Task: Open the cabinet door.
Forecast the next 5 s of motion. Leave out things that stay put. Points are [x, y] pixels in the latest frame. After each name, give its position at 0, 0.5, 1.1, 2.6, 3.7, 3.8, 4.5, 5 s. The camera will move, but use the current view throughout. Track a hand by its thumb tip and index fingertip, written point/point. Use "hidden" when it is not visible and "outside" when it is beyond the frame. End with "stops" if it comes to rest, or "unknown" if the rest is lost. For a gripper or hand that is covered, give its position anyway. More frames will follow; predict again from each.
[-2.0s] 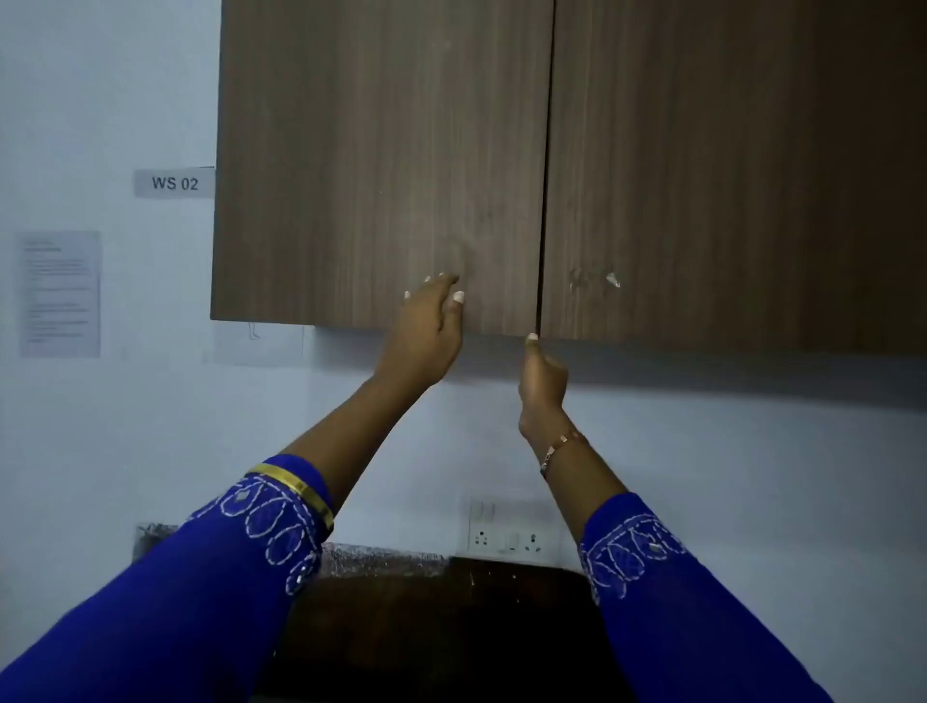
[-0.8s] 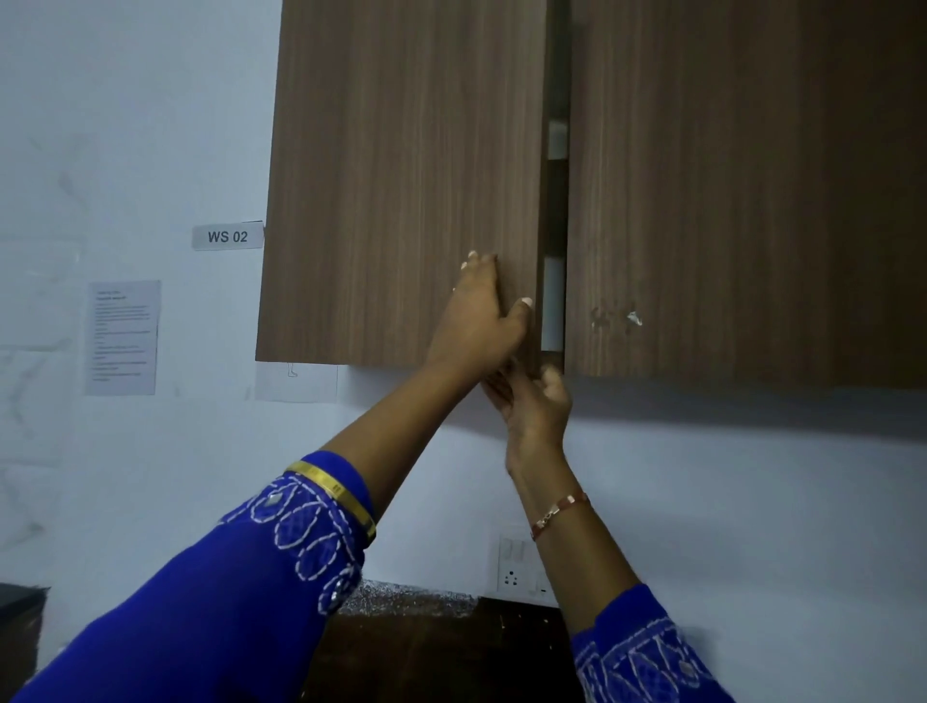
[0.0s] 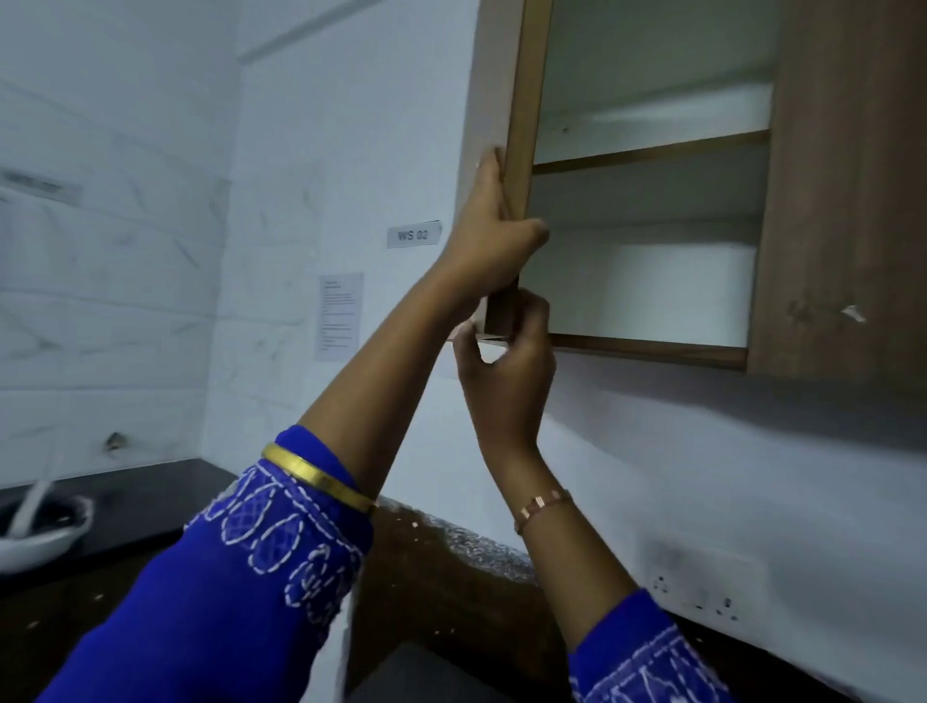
wooden cabinet door (left-hinged): [500, 159] [336, 145] [296, 165] [434, 260] stops
wooden cabinet door (right-hinged): [847, 188] [847, 188] [847, 188] [847, 188] outside outside hidden hidden
left hand: [541, 235]/[501, 156] [243, 228]/[261, 178] [176, 236]/[183, 197] [706, 375]/[700, 331] [862, 226]/[868, 227] [924, 201]/[920, 195] unknown
right hand: [465, 317]/[496, 297] [287, 321]/[306, 256] [240, 315]/[249, 260] [795, 411]/[796, 355] [855, 348]/[879, 281] [888, 358]/[926, 269] outside unknown

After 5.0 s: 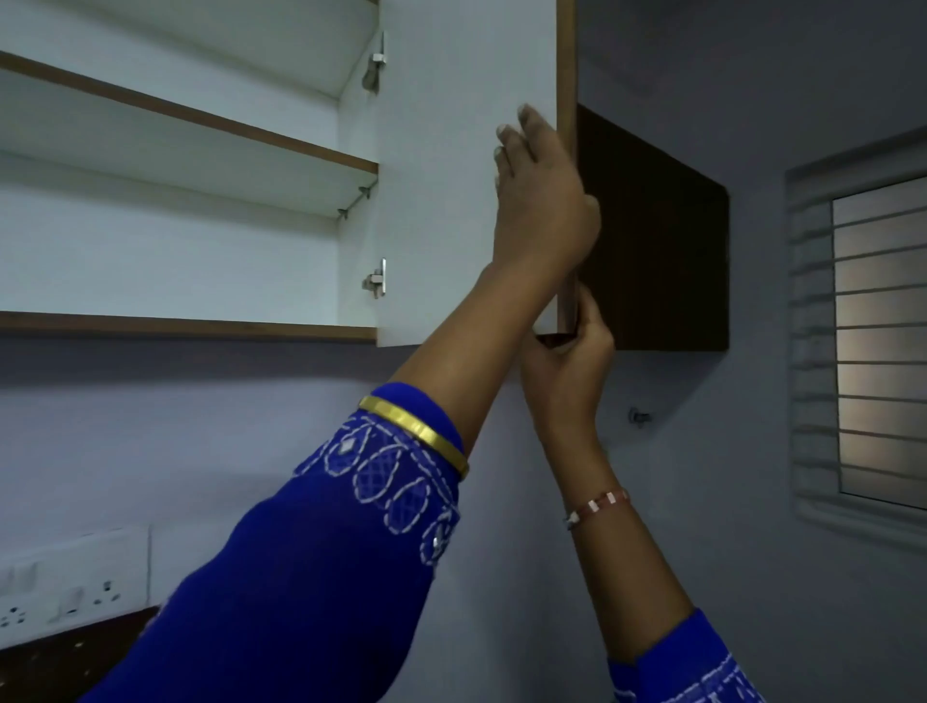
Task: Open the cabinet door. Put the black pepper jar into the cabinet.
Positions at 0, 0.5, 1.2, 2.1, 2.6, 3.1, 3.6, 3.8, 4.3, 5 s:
wooden cabinet door (right-hinged): [475, 167] [540, 210] [525, 192] [162, 322] hidden hidden hidden hidden hidden hidden
left hand: [575, 198]/[521, 106] [661, 236]/[607, 165] [569, 267]/[548, 223] outside outside outside unknown
right hand: [509, 314]/[549, 270] [591, 325]/[612, 292] [569, 337]/[614, 319] outside outside outside unknown

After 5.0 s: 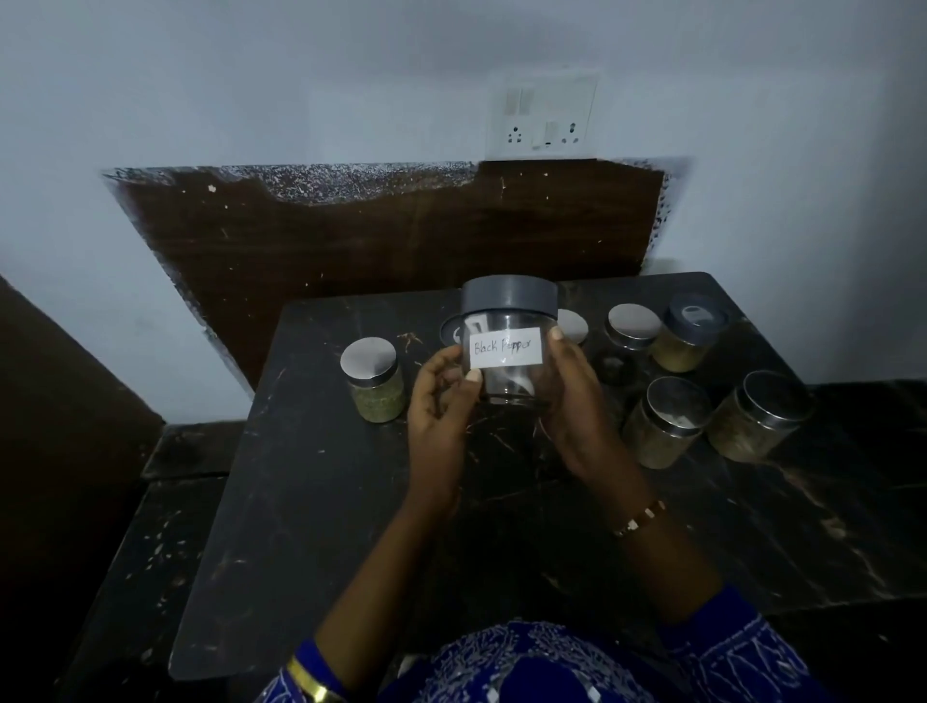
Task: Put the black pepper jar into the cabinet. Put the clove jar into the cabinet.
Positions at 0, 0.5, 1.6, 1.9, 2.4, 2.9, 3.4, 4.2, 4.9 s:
black pepper jar with grey lid: [508, 341] [492, 260] outside outside outside outside outside stops
clove jar with steel lid: hidden hidden hidden hidden hidden hidden hidden [556, 411] [559, 366]
left hand: [476, 376]/[469, 346] [463, 296]/[448, 259] outside outside outside outside outside [544, 391]/[547, 374] [511, 367]/[535, 372]
right hand: [549, 334]/[522, 333] [529, 262]/[504, 260] outside outside outside outside outside [546, 417]/[572, 367] [587, 348]/[587, 323]

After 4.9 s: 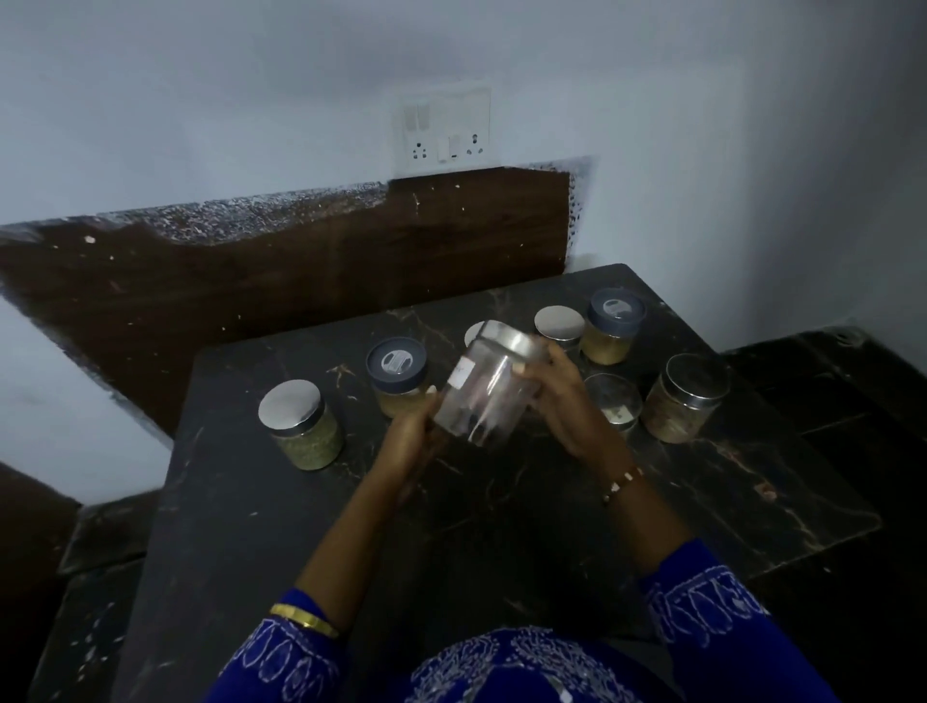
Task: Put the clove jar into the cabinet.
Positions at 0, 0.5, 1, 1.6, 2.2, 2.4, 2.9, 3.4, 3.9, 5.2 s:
clove jar with steel lid: [490, 384] [476, 341] [454, 314] outside outside outside outside outside outside outside
left hand: [440, 394]/[466, 395] [439, 353]/[468, 352] [426, 327]/[446, 320] outside outside outside outside outside outside outside
right hand: [511, 364]/[509, 337] [509, 327]/[506, 305] [482, 316]/[481, 289] outside outside outside outside outside outside outside

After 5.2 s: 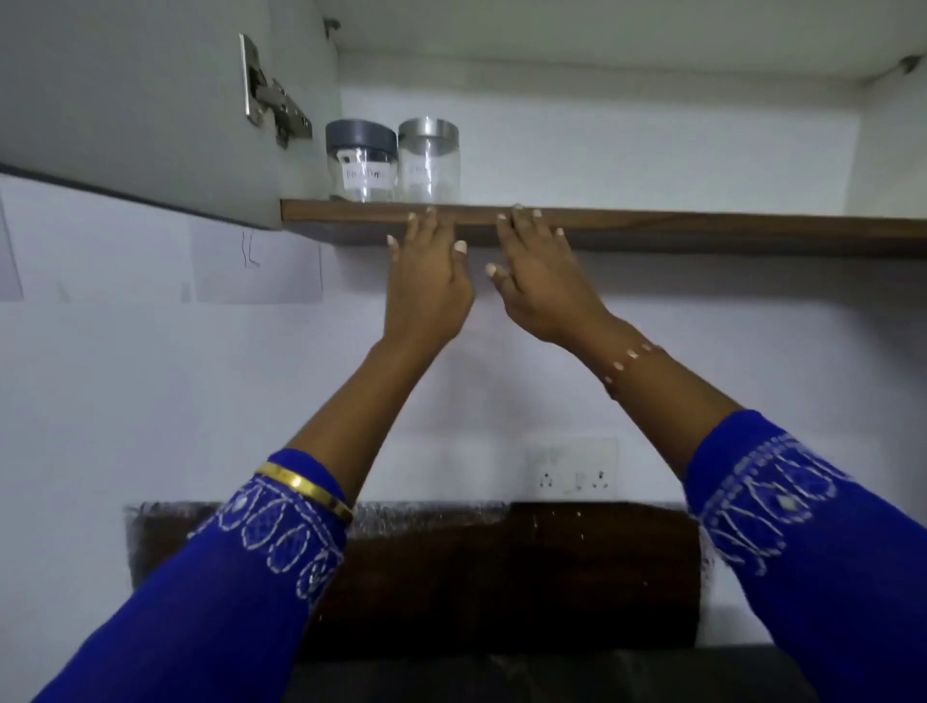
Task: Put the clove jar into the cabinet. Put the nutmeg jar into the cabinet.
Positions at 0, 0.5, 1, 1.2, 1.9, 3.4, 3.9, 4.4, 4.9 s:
steel-lidded jar of brown spice (nutmeg): hidden outside outside outside outside [813, 356] [628, 111] [531, 146] [512, 158]
left hand: [453, 240]/[449, 213] [675, 613]/[669, 556] outside outside outside [716, 373]/[676, 338] [576, 135]/[567, 112] [514, 178]/[492, 150] [480, 195]/[477, 200]
right hand: [493, 264]/[504, 212] [710, 648]/[720, 578] outside outside outside [755, 373]/[723, 327] [613, 129]/[624, 114] [524, 155]/[552, 148] [520, 197]/[529, 194]

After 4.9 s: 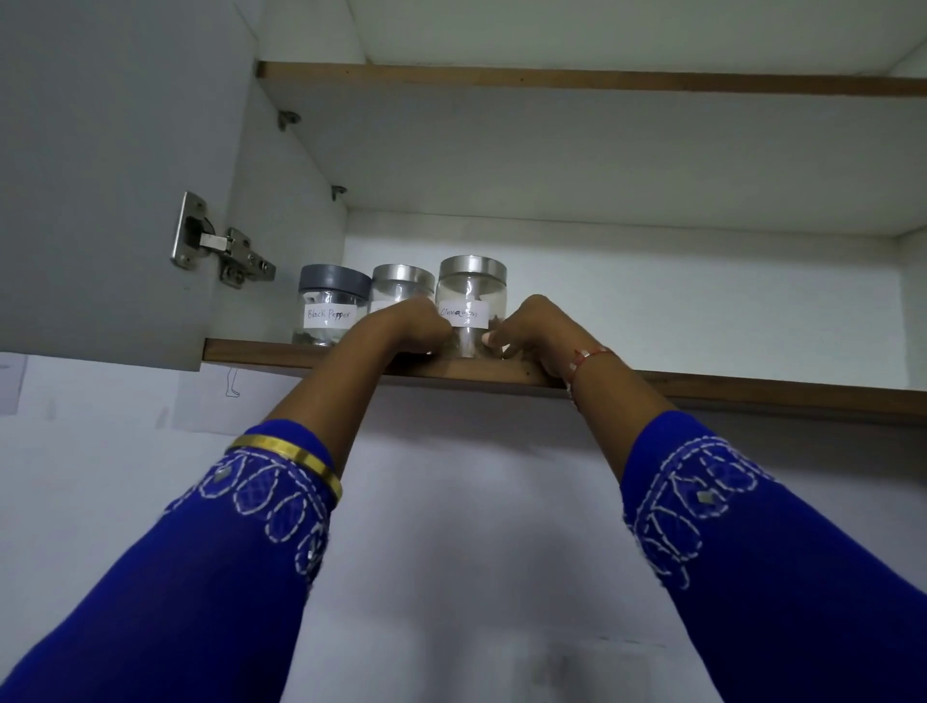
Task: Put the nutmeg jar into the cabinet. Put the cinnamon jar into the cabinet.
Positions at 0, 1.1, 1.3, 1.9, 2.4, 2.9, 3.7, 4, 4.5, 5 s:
left hand: [437, 342]/[440, 346] [445, 341]/[445, 360] [451, 327]/[445, 351] outside unknown
right hand: [485, 345]/[494, 343] [509, 329]/[511, 333] [493, 330]/[501, 343] outside unknown

